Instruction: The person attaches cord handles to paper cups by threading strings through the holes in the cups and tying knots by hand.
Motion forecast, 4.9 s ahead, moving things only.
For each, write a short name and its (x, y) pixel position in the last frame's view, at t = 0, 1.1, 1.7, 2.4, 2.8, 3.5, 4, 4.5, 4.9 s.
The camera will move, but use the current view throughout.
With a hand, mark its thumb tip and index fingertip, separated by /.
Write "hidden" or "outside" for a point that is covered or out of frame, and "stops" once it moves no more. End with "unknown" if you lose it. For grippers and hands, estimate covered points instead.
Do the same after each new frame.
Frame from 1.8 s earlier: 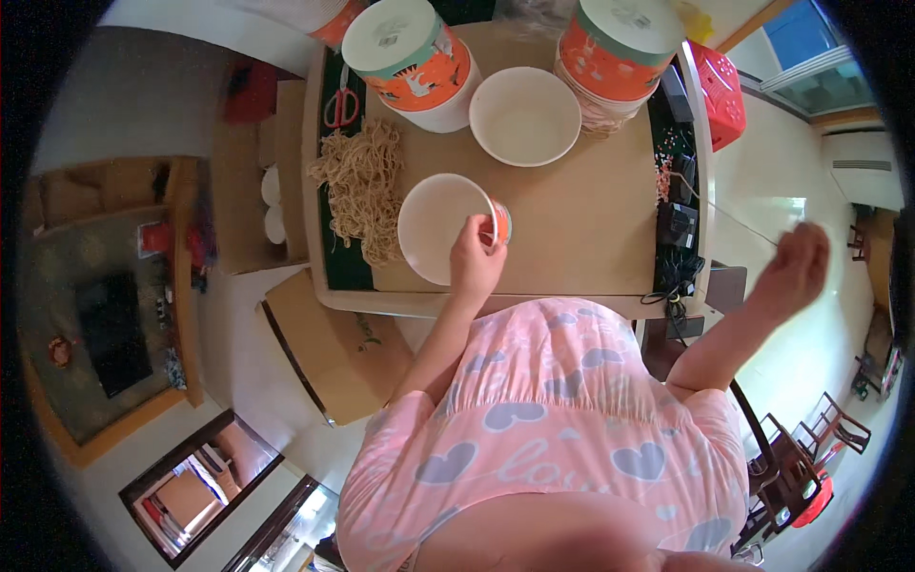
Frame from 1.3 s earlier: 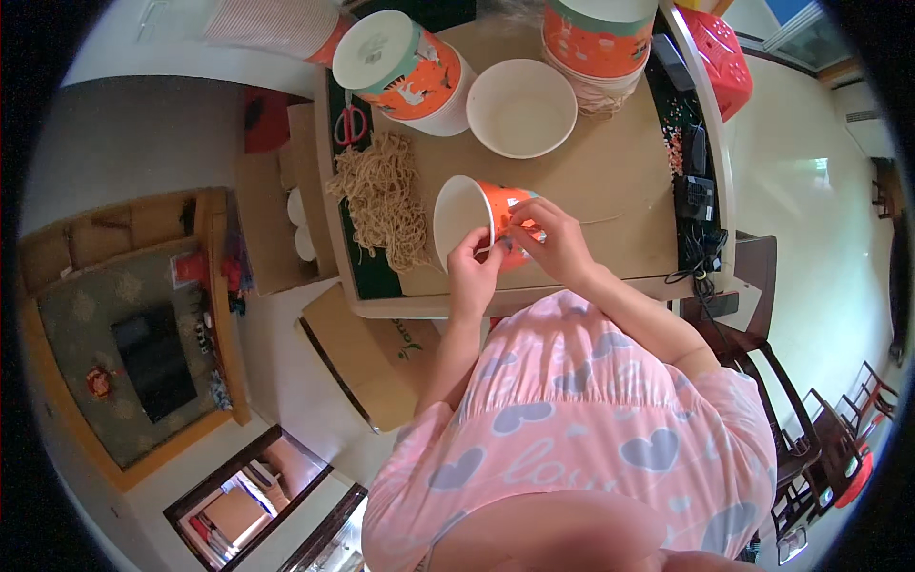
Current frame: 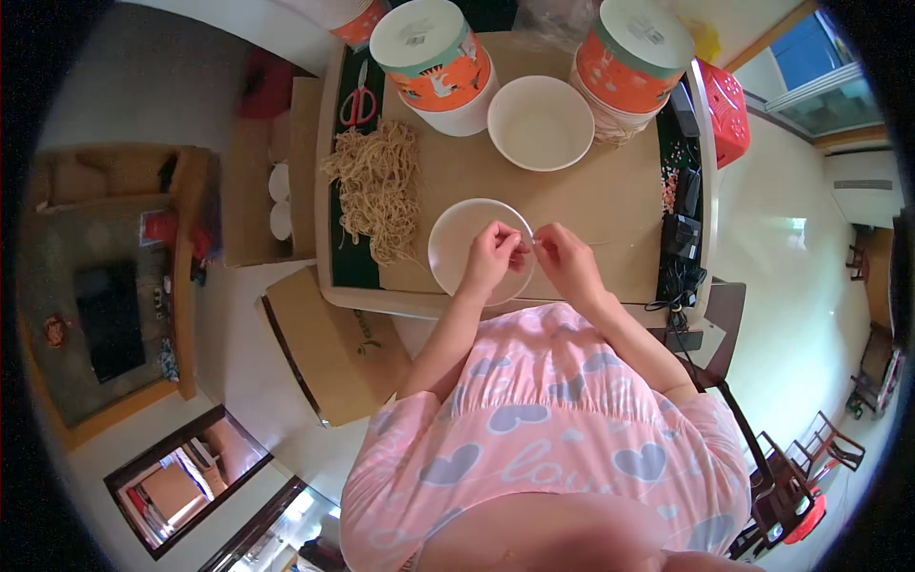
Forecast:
orange paper cup with white inside: (475, 249) (468, 226) (464, 222) (472, 224) (473, 225) (471, 225) (472, 233) stops
beige cord: (530, 246) (532, 291) (520, 288) (519, 280) (518, 280) (503, 238) stops
left hand: (515, 234)/(517, 237) (520, 252)/(513, 248) (513, 246)/(520, 233) (504, 227)/(511, 230) (506, 232)/(511, 230) (494, 235)/(497, 236) stops
right hand: (537, 250)/(537, 238) (523, 225)/(520, 224) (519, 228)/(519, 227) (525, 236)/(517, 224) stops

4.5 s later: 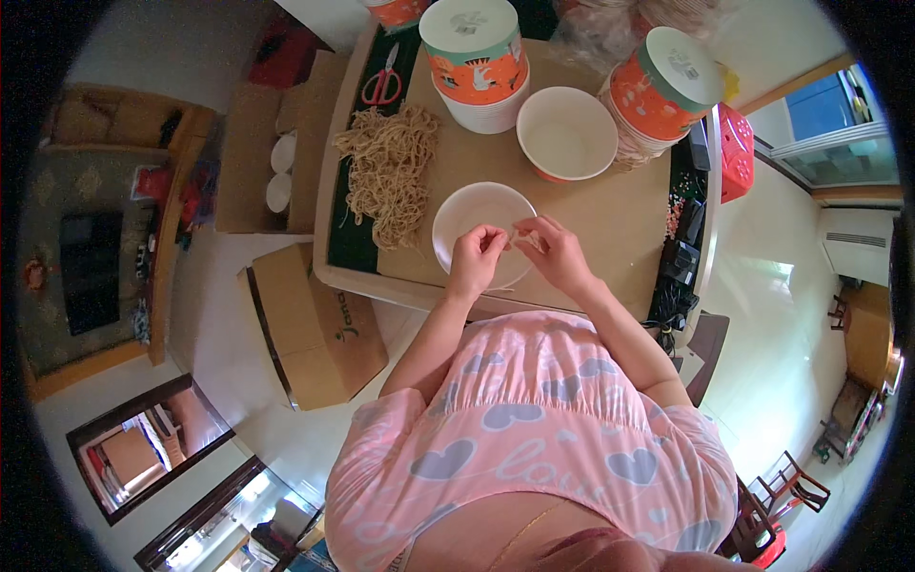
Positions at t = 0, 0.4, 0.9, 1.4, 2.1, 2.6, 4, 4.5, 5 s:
orange paper cup with white inside: (483, 229) (483, 230) (481, 234) (480, 235) (499, 247) (514, 227) (499, 207) stops
beige cord: (512, 239) (521, 238) (529, 263) (545, 276) (511, 226) (451, 220) (528, 232) (517, 236) (524, 238)
left hand: (504, 235)/(507, 241) (510, 234)/(513, 236) (527, 268)/(527, 275) (551, 305)/(549, 309) (473, 233)/(486, 237) (436, 233)/(450, 235) (513, 235)/(507, 230) (513, 236)/(511, 229) (520, 237)/(520, 227)
right hand: (524, 241)/(524, 237) (532, 239)/(532, 234) (534, 253)/(538, 247) (537, 250)/(541, 244) (541, 231)/(543, 216) (500, 233)/(490, 215) (540, 237)/(539, 235) (531, 236)/(533, 235) (540, 248)/(544, 243)

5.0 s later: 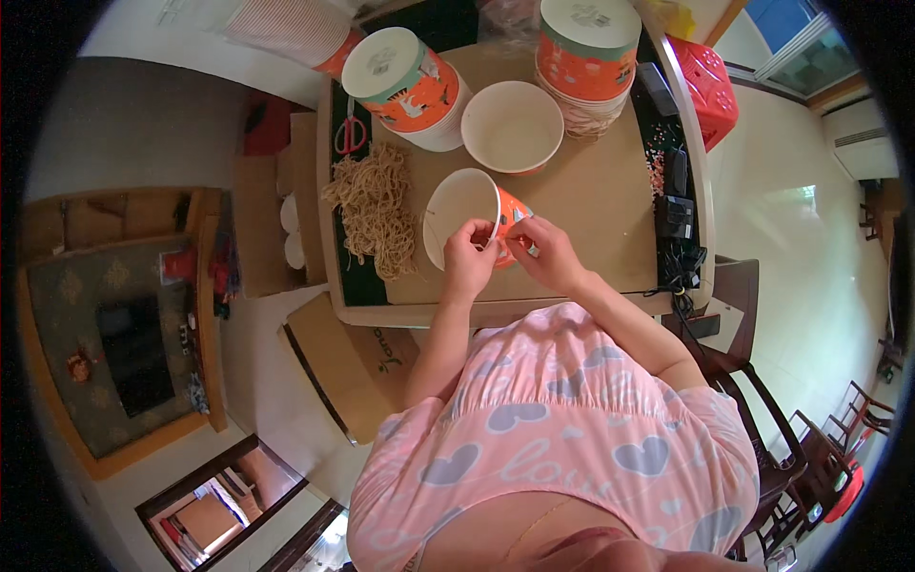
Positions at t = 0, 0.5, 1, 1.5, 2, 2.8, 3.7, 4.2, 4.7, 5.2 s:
orange paper cup with white inside: (472, 219) (472, 219) (476, 214) (478, 229) (488, 228) (491, 223) (481, 224) stops
beige cord: (499, 239) (507, 232) (522, 240) (511, 232) (513, 222) (533, 228) (530, 222) (530, 223) (516, 232) (519, 227)
left hand: (497, 239)/(495, 229) (502, 241)/(503, 230) (515, 236)/(516, 232) (511, 224)/(517, 229) (505, 219)/(504, 216) (545, 241)/(533, 228) (544, 227)/(541, 227) (534, 232)/(533, 233) (526, 236)/(521, 232) (526, 235)/(524, 232)
right hand: (513, 244)/(515, 239) (515, 237)/(521, 229) (528, 240)/(530, 233) (517, 231)/(514, 222) (530, 233)/(533, 228) (534, 224)/(536, 221) (537, 216)/(537, 215) (540, 222)/(528, 212) (534, 216)/(533, 211) (529, 218)/(531, 214)

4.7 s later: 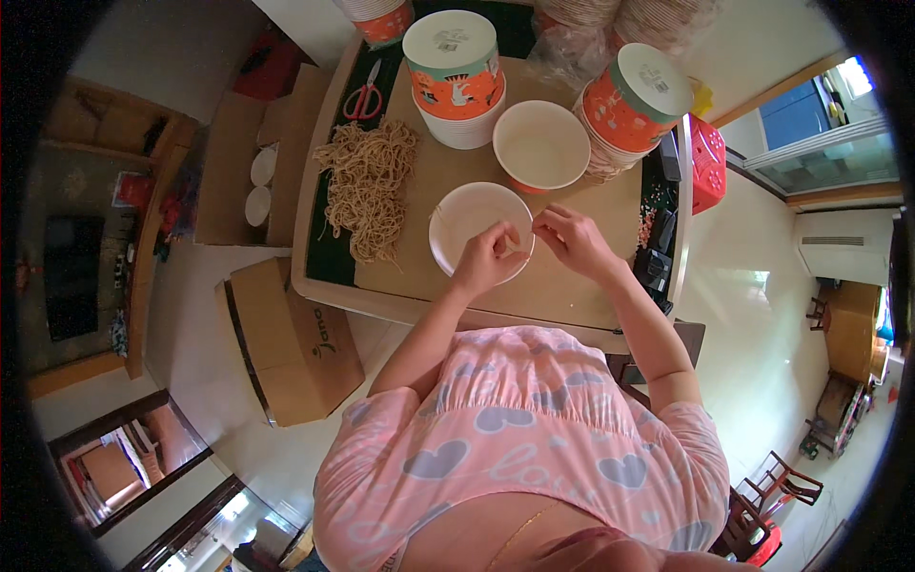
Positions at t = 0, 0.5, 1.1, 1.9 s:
left hand: (523, 253)/(519, 247) (522, 252)/(519, 248) (509, 229)/(514, 236) (504, 235)/(509, 236)
right hand: (542, 235)/(542, 231) (532, 236)/(535, 233) (527, 241)/(524, 231) (517, 239)/(519, 235)

